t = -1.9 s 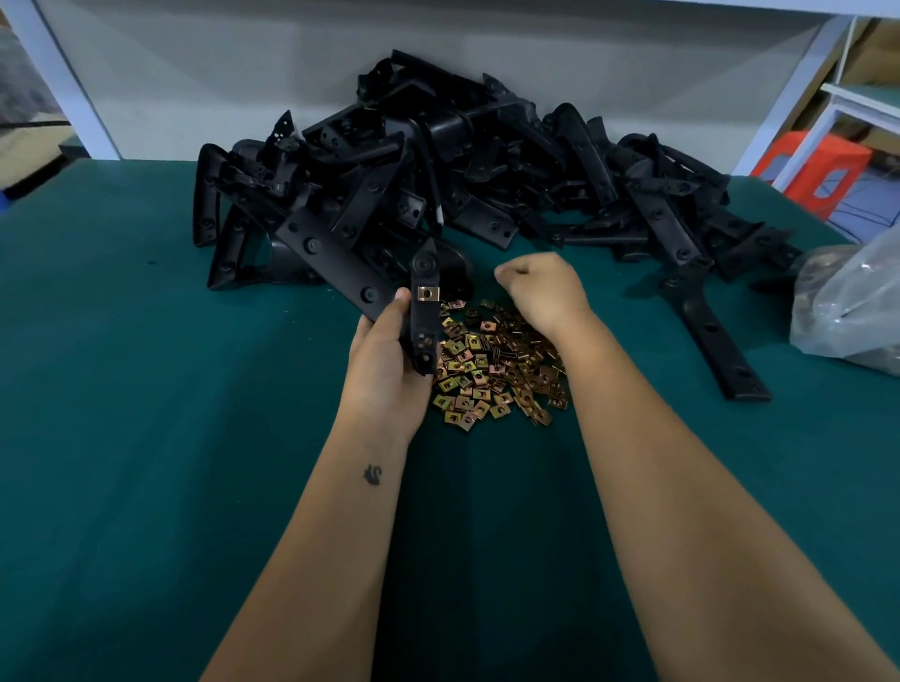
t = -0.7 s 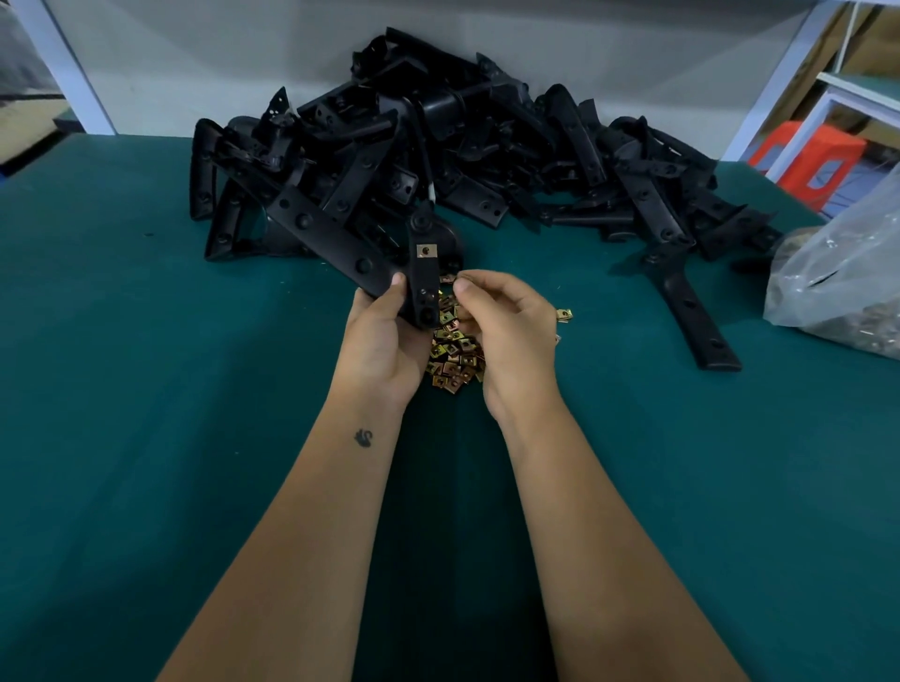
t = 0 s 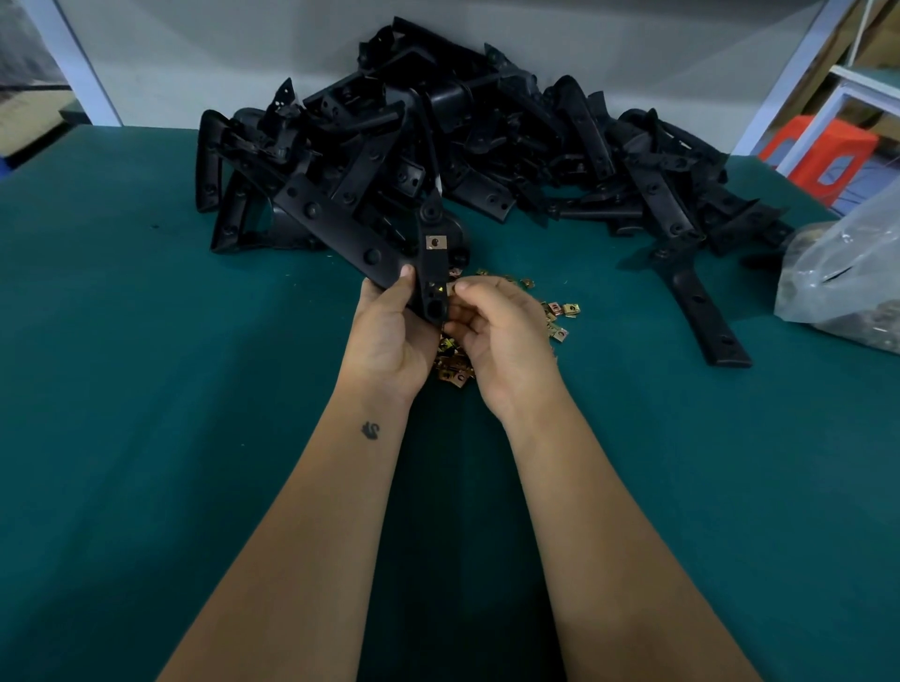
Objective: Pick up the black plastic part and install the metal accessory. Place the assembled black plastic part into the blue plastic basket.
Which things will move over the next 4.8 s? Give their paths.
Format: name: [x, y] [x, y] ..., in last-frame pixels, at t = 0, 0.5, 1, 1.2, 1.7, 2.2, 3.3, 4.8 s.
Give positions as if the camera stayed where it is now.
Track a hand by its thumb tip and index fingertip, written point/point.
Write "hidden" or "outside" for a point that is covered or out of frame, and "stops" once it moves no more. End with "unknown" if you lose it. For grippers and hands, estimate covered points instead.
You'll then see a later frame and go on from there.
black plastic bracket: [380, 253] [377, 253] [381, 253] [370, 260] [381, 263] [381, 268] [385, 262] outside
brass clip nut: [451, 288] [443, 291] [442, 281] [450, 263] [469, 271] [465, 272] [471, 261] hidden
left hand: [412, 268]/[413, 259] [409, 271]/[402, 258] [416, 269]/[411, 259] [409, 263]/[404, 255] [423, 268]/[419, 263] [423, 268]/[422, 262] [421, 268]/[422, 256] outside
right hand: [454, 290]/[456, 290] [442, 295]/[447, 299] [441, 281]/[444, 283] [459, 267]/[458, 263] [440, 274]/[464, 272] [447, 269]/[465, 272] [446, 279]/[455, 279] outside

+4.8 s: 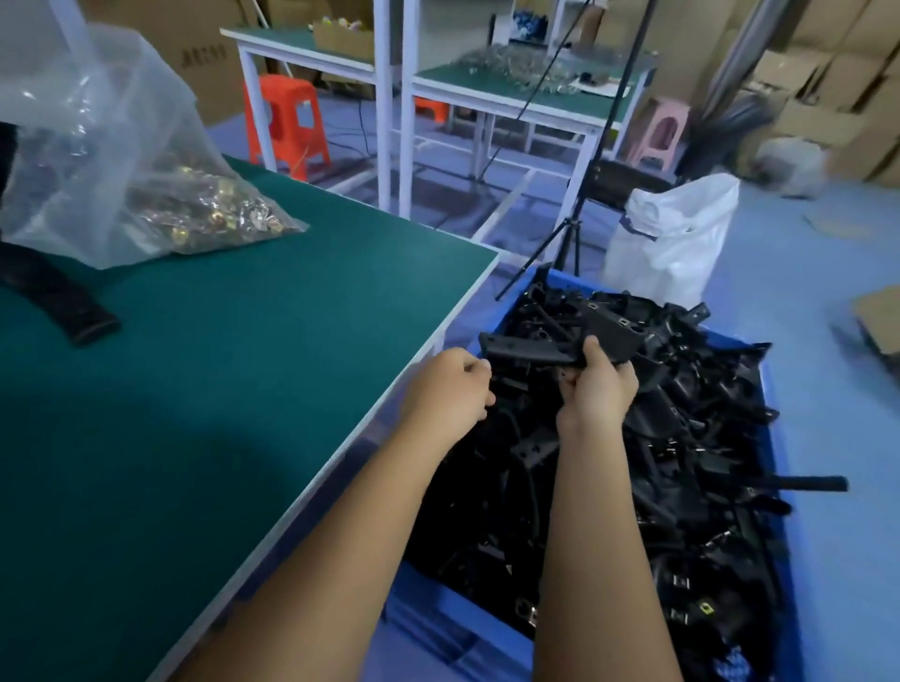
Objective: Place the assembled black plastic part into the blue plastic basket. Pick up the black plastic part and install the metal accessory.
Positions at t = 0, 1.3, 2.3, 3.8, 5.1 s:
black plastic bracket: [42, 285] outside outside outside outside
left hand: [482, 359]/[487, 381] outside outside outside outside
right hand: [587, 343]/[590, 343] outside outside outside outside

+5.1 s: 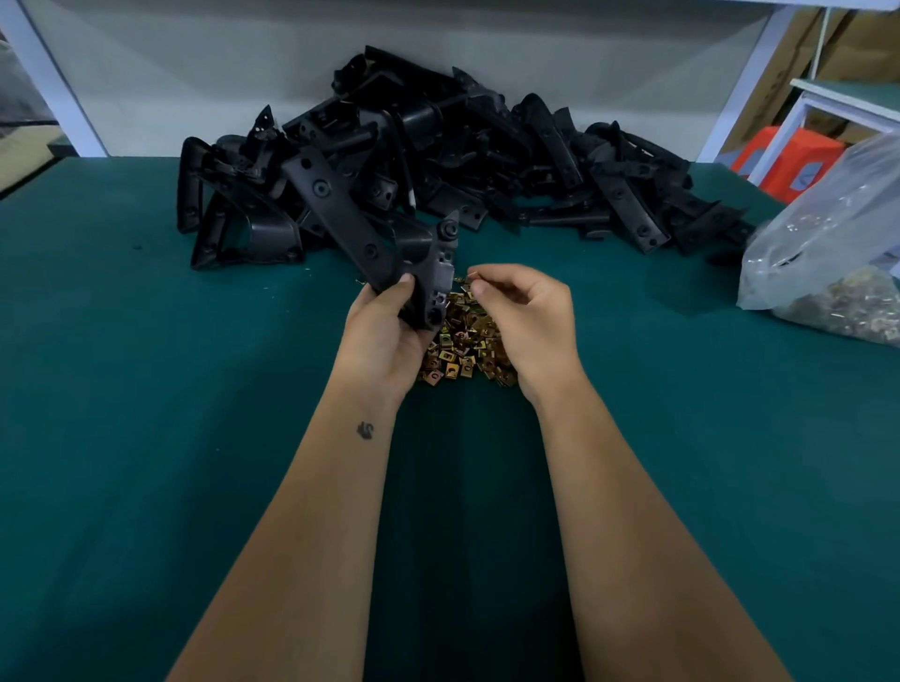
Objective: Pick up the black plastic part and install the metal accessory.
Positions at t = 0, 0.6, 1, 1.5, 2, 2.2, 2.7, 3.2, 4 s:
black plastic bracket: [380, 246] [392, 251] [398, 245] stops
brass clip nut: [467, 283] [476, 260] [476, 261] [476, 258] [473, 260] [471, 260] [471, 260] [475, 261] [464, 269]
left hand: [413, 277]/[417, 260] [437, 276]/[417, 262] [439, 273]/[426, 251] [442, 274]/[432, 251] [440, 275]/[432, 251] [439, 275]/[431, 250] [439, 274]/[430, 252] [447, 281]/[432, 250] [444, 264]/[430, 258]
right hand: [475, 286]/[468, 270] [483, 270]/[475, 250] [478, 273]/[483, 256] [477, 274]/[482, 257] [481, 268]/[479, 254] [477, 270]/[475, 254] [480, 263]/[471, 268] [480, 259]/[474, 267] [462, 271]/[464, 276]

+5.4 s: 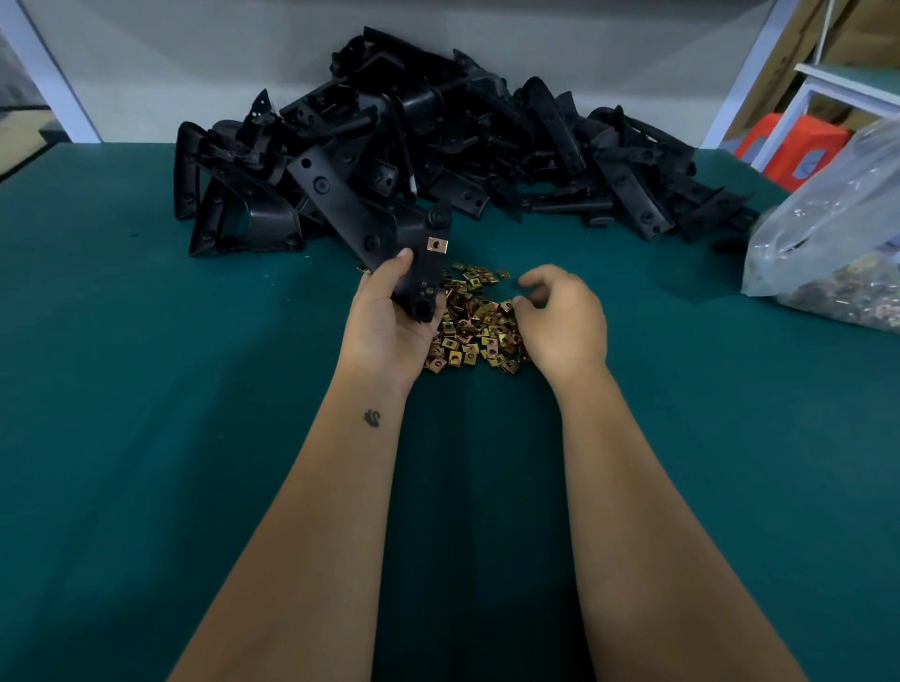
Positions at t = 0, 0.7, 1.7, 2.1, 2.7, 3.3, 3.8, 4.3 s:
black plastic bracket: [378, 236] [374, 243] [415, 228] [412, 230] [412, 227] [404, 233] [389, 231] [389, 232]
brass clip nut: [437, 245] [427, 243] hidden hidden hidden hidden [451, 259] [449, 256]
brass clip nut: hidden [489, 280] [466, 261] [464, 263] [456, 253] [449, 262] [533, 272] hidden
left hand: [415, 257]/[410, 262] [409, 261]/[412, 265] [454, 261]/[466, 264] [451, 261]/[464, 267] [445, 255]/[457, 248] [438, 261]/[453, 262] [423, 264]/[431, 247] [422, 262]/[428, 247]
right hand: [520, 294]/[513, 282] [488, 289]/[493, 278] [461, 274]/[466, 254] [475, 269]/[468, 250] [464, 265]/[459, 248] [459, 274]/[449, 259] [546, 271]/[541, 254] [540, 329]/[512, 320]

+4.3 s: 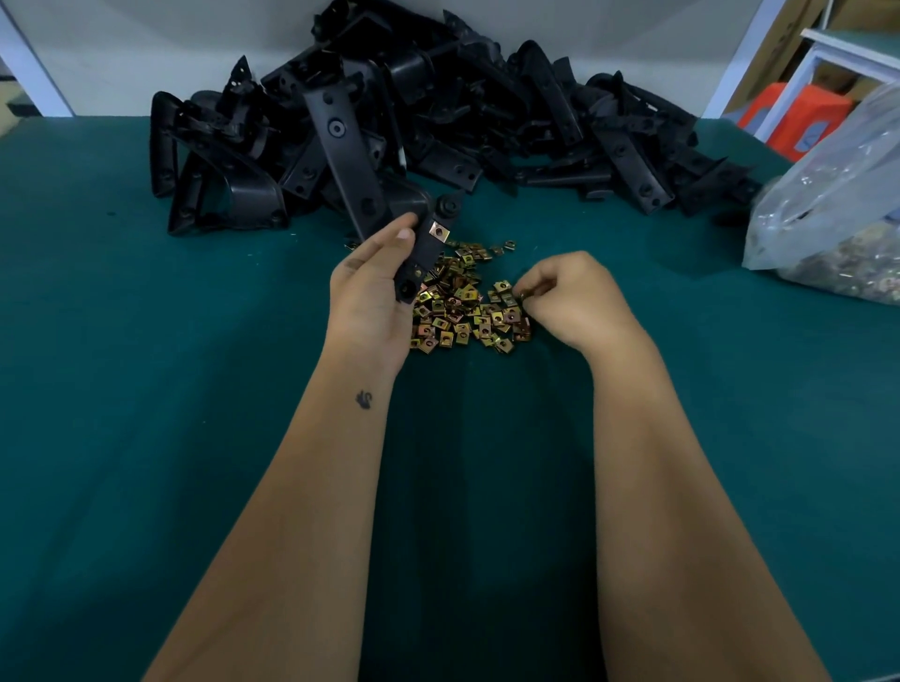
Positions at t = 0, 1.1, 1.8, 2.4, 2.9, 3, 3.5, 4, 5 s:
black plastic bracket: [375, 205] [362, 190] [370, 186] [393, 188] [389, 231] [392, 232] [404, 238] [388, 242] [577, 245]
brass clip nut: [439, 231] [436, 191] [447, 190] [471, 196] [456, 196] [461, 204] [472, 208] [441, 192] [624, 168]
brass clip nut: [519, 295] [445, 241] [447, 246] [457, 241] [465, 237] [473, 252] [494, 252] [471, 233] [663, 208]
left hand: [411, 238]/[417, 221] [401, 223]/[404, 188] [420, 220]/[411, 179] [441, 225]/[436, 187] [414, 241]/[402, 219] [413, 242]/[403, 218] [428, 245]/[406, 228] [414, 243]/[389, 235] [484, 223]/[477, 238]
right hand: [535, 306]/[506, 297] [453, 245]/[442, 242] [442, 249]/[443, 253] [447, 248]/[481, 270] [469, 227]/[461, 241] [482, 221]/[461, 220] [456, 226]/[463, 210] [448, 236]/[466, 244] [585, 236]/[602, 230]

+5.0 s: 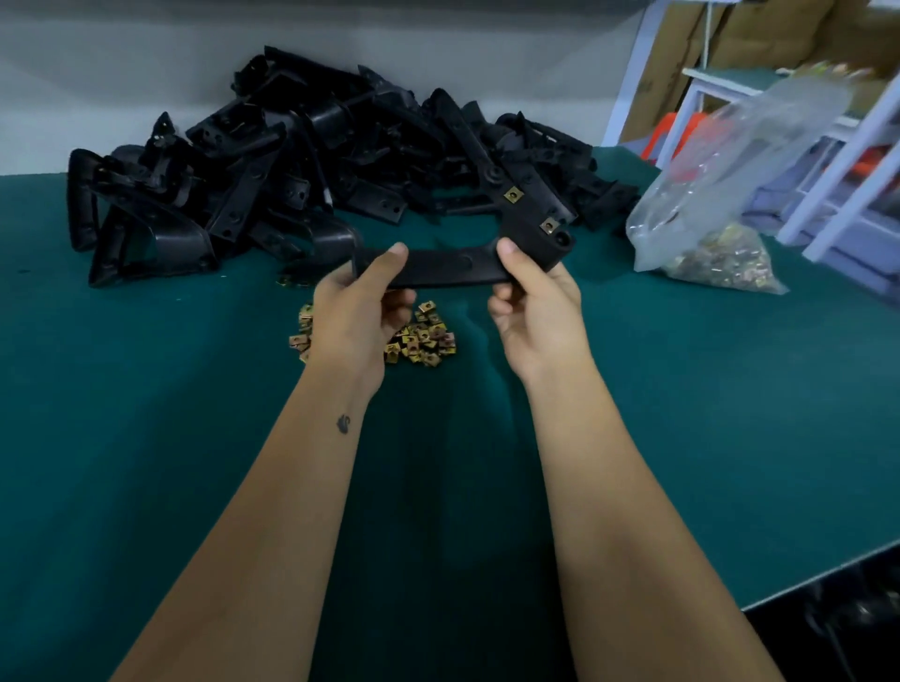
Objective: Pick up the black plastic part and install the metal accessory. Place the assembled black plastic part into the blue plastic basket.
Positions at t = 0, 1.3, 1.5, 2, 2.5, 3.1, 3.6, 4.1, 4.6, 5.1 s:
black plastic bracket: [475, 262] outside hidden hidden hidden hidden hidden hidden hidden hidden
black plastic bracket: [316, 242] [316, 242] [316, 242] [316, 242] [318, 237] [331, 228] [350, 220] [281, 223] [214, 252] [220, 248]
left hand: [400, 249]/[394, 263] outside outside [407, 257]/[437, 260] [302, 277]/[330, 244] [324, 256]/[327, 242] [346, 236]/[366, 234] [304, 250]/[302, 224] [261, 264]/[245, 257] [285, 243]/[265, 255]
right hand: [492, 254]/[504, 248] outside outside [503, 270]/[489, 271] [459, 281]/[445, 290] [419, 251]/[407, 246] [387, 279]/[374, 251] [406, 260]/[399, 244] [417, 280]/[396, 273] [394, 298]/[384, 292]

